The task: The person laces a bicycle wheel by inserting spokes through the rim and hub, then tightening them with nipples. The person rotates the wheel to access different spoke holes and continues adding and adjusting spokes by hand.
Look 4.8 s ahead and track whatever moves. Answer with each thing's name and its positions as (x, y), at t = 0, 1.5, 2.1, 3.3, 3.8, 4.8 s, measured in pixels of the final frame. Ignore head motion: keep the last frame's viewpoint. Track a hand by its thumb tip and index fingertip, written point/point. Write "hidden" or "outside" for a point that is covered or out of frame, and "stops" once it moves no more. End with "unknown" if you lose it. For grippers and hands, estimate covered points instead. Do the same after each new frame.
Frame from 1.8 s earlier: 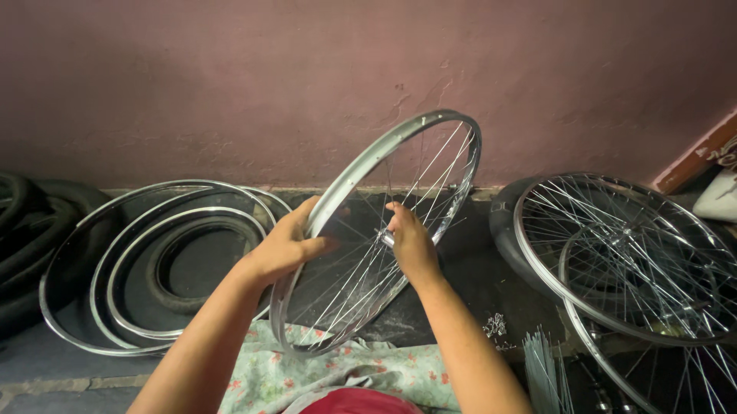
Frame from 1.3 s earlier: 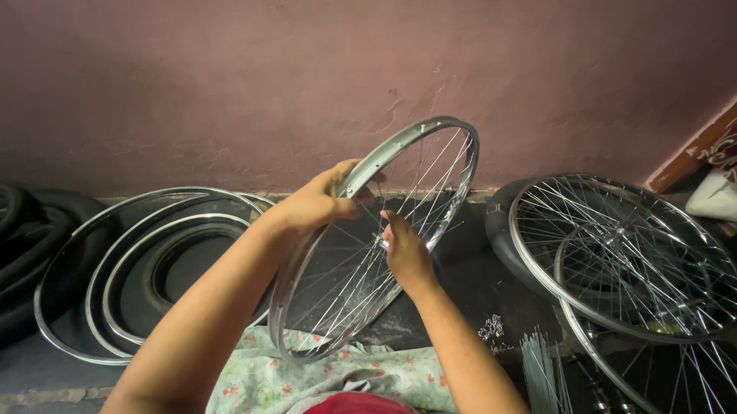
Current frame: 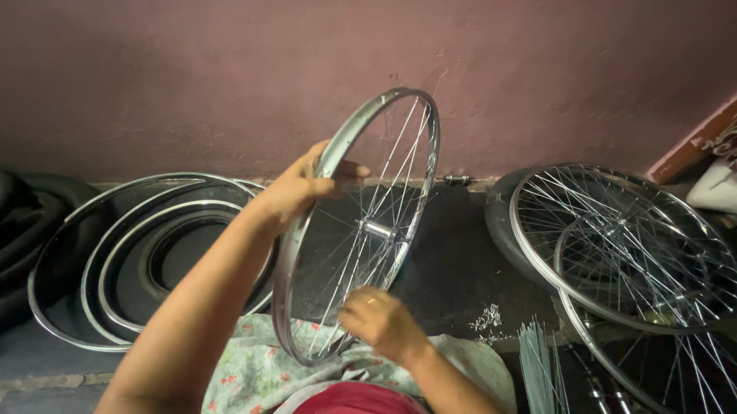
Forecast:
partly laced silver bicycle wheel: (363, 227) (387, 230) (395, 245) stops
left hand: (335, 191)/(349, 142) (312, 164)/(337, 137) (317, 181)/(346, 149) (323, 200)/(359, 161) (322, 203)/(360, 161) (313, 200)/(351, 158)
right hand: (349, 323)/(343, 316) (379, 342)/(374, 337) (410, 315)/(411, 307) (442, 277)/(446, 270) (421, 286)/(440, 259) (429, 288)/(446, 275)

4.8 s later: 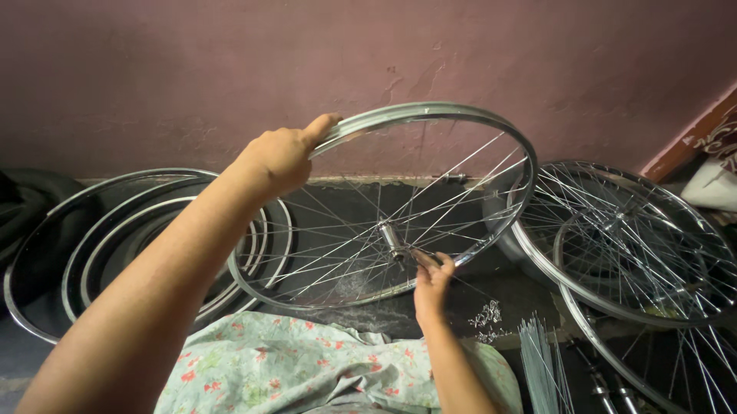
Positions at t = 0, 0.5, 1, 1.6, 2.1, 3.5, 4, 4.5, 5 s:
partly laced silver bicycle wheel: (385, 215) (381, 214) (383, 215) (383, 215) (382, 213) (416, 203) (430, 188) (406, 179) (407, 178)
left hand: (296, 157)/(335, 116) (288, 159)/(325, 116) (299, 163)/(335, 118) (307, 161)/(345, 117) (310, 161)/(342, 116) (467, 100)/(445, 64) (464, 134)/(473, 68) (403, 127)/(445, 54) (429, 130)/(473, 60)
right hand: (419, 267)/(436, 253) (406, 270)/(423, 243) (413, 263)/(422, 236) (404, 246)/(398, 235) (401, 239)/(401, 239) (448, 284)/(501, 256) (494, 139)/(515, 97) (489, 104)/(488, 71) (509, 105)/(509, 71)

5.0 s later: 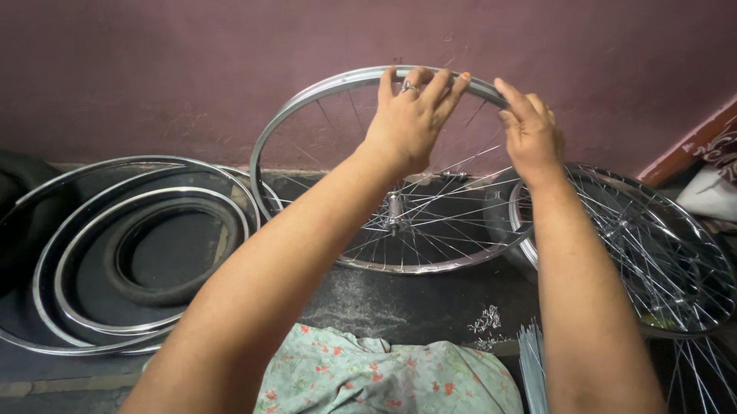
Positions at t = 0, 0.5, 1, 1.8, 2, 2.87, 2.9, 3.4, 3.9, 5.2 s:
partly laced silver bicycle wheel: (396, 184) (398, 186) (396, 185) (413, 193) (415, 203) (359, 199) (359, 197) (356, 200) (370, 202) (371, 213)
left hand: (419, 137)/(464, 71) (431, 146)/(477, 79) (417, 145)/(460, 73) (458, 137)/(430, 69) (441, 105)/(409, 62) (350, 122)/(359, 83) (346, 124)/(356, 84) (313, 143)/(332, 95) (321, 142)/(349, 100) (348, 124)/(370, 85)
right hand: (498, 115)/(499, 82) (503, 115)/(504, 84) (504, 120)/(497, 86) (504, 189)/(523, 138) (469, 257)/(505, 213) (398, 266)/(400, 248) (399, 260)/(401, 242) (380, 237)/(383, 228) (393, 251)/(393, 244) (435, 244)/(437, 241)

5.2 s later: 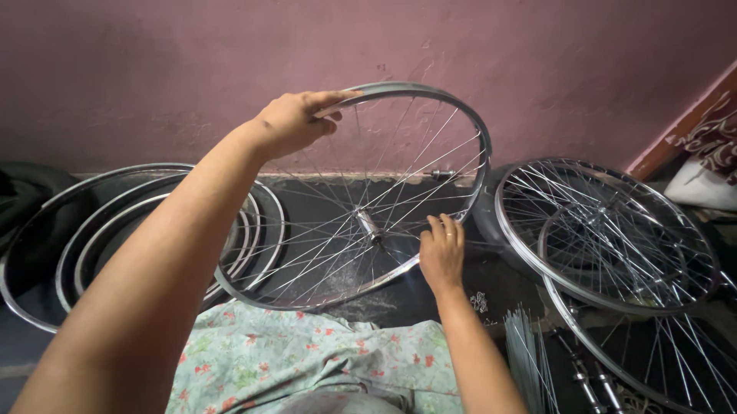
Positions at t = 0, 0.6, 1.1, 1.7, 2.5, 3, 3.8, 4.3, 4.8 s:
partly laced silver bicycle wheel: (357, 207) (356, 206) (357, 206) (358, 206) (381, 201) (390, 204) (323, 198) (299, 190) (319, 186)
bunch of loose steel spokes: (424, 238) (418, 240) (401, 259) (389, 286) (387, 282) (380, 295) (317, 287) (311, 287) (337, 281)
left hand: (333, 128)/(351, 93) (332, 130)/(350, 93) (337, 129)/(359, 91) (336, 130)/(358, 92) (376, 123)/(397, 91) (372, 126)/(391, 76) (220, 134)/(214, 106) (180, 144)/(171, 126) (221, 132)/(206, 108)
right hand: (423, 239)/(425, 235) (426, 245)/(424, 239) (418, 292)/(411, 269) (374, 293)/(377, 271) (373, 282)/(365, 258) (367, 312)/(366, 310) (311, 324)/(304, 304) (308, 322)/(303, 303) (343, 318)/(337, 313)

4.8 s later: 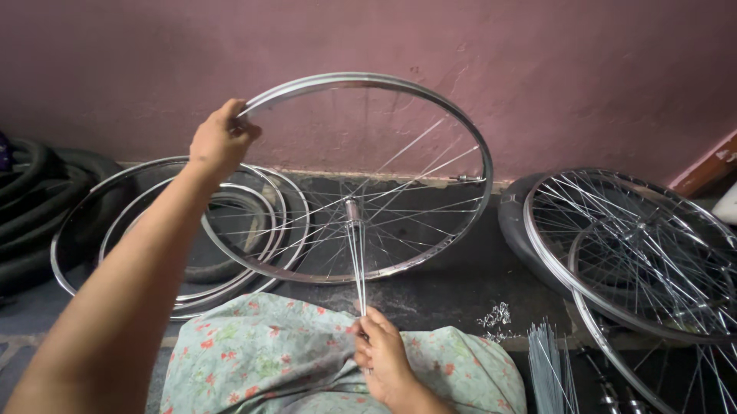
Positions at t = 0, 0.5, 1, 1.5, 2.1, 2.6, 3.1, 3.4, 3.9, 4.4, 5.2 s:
partly laced silver bicycle wheel: (348, 187) (385, 187) (406, 186) (402, 184) (412, 180) (402, 182) (354, 192) (339, 197) (331, 202) (357, 225) (359, 185)
bunch of loose steel spokes: (360, 282) (402, 274) (459, 252) (453, 246) (461, 251) (442, 260) (385, 285) (375, 292) (371, 298) (373, 333) (397, 283)
left hand: (259, 131)/(247, 108) (350, 111)/(343, 86) (435, 93)/(432, 75) (429, 73)/(429, 67) (441, 75)/(446, 67) (388, 107)/(394, 72) (243, 153)/(229, 113) (207, 179)/(189, 143) (187, 200)/(171, 172) (206, 250)/(193, 223) (258, 155)/(244, 133)
right hand: (365, 319)/(359, 313) (405, 321)/(411, 302) (492, 291)/(483, 262) (488, 288)/(477, 268) (497, 292)/(488, 273) (475, 299)/(473, 272) (409, 328)/(401, 300) (405, 342)/(394, 309) (409, 356)/(396, 320) (402, 382)/(394, 351) (434, 335)/(430, 303)

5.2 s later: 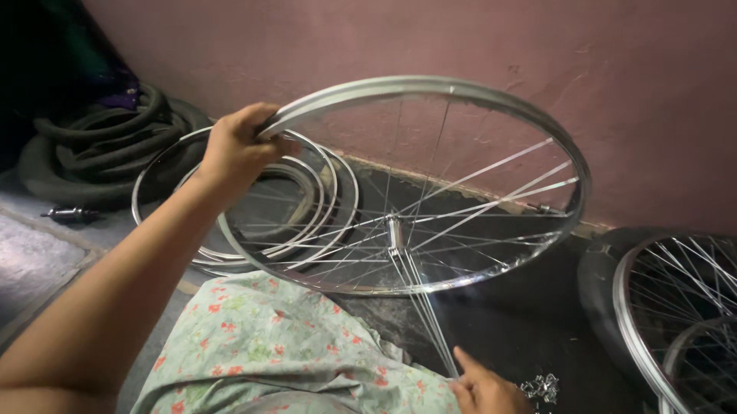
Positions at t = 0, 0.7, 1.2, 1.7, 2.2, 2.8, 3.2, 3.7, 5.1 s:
partly laced silver bicycle wheel: (400, 201) (411, 189) (406, 185) (404, 184) (404, 191) (389, 182) (385, 176) (396, 171) (403, 182)
bunch of loose steel spokes: (427, 313) (457, 300) (453, 297) (452, 295) (467, 292) (463, 270) (455, 271) (451, 277) (486, 269)
left hand: (300, 149)/(292, 124) (356, 112)/(341, 77) (358, 103)/(345, 70) (355, 104)/(342, 71) (372, 113)/(352, 53) (360, 88)/(349, 50) (323, 111)/(334, 43) (325, 104)/(342, 36) (381, 106)/(411, 27)
right hand: (453, 386)/(459, 347) (504, 376)/(499, 351) (487, 371)/(488, 348) (491, 373)/(488, 349) (521, 372)/(510, 346) (519, 352)/(509, 322) (511, 352)/(507, 325) (504, 354)/(504, 336) (542, 338)/(545, 331)

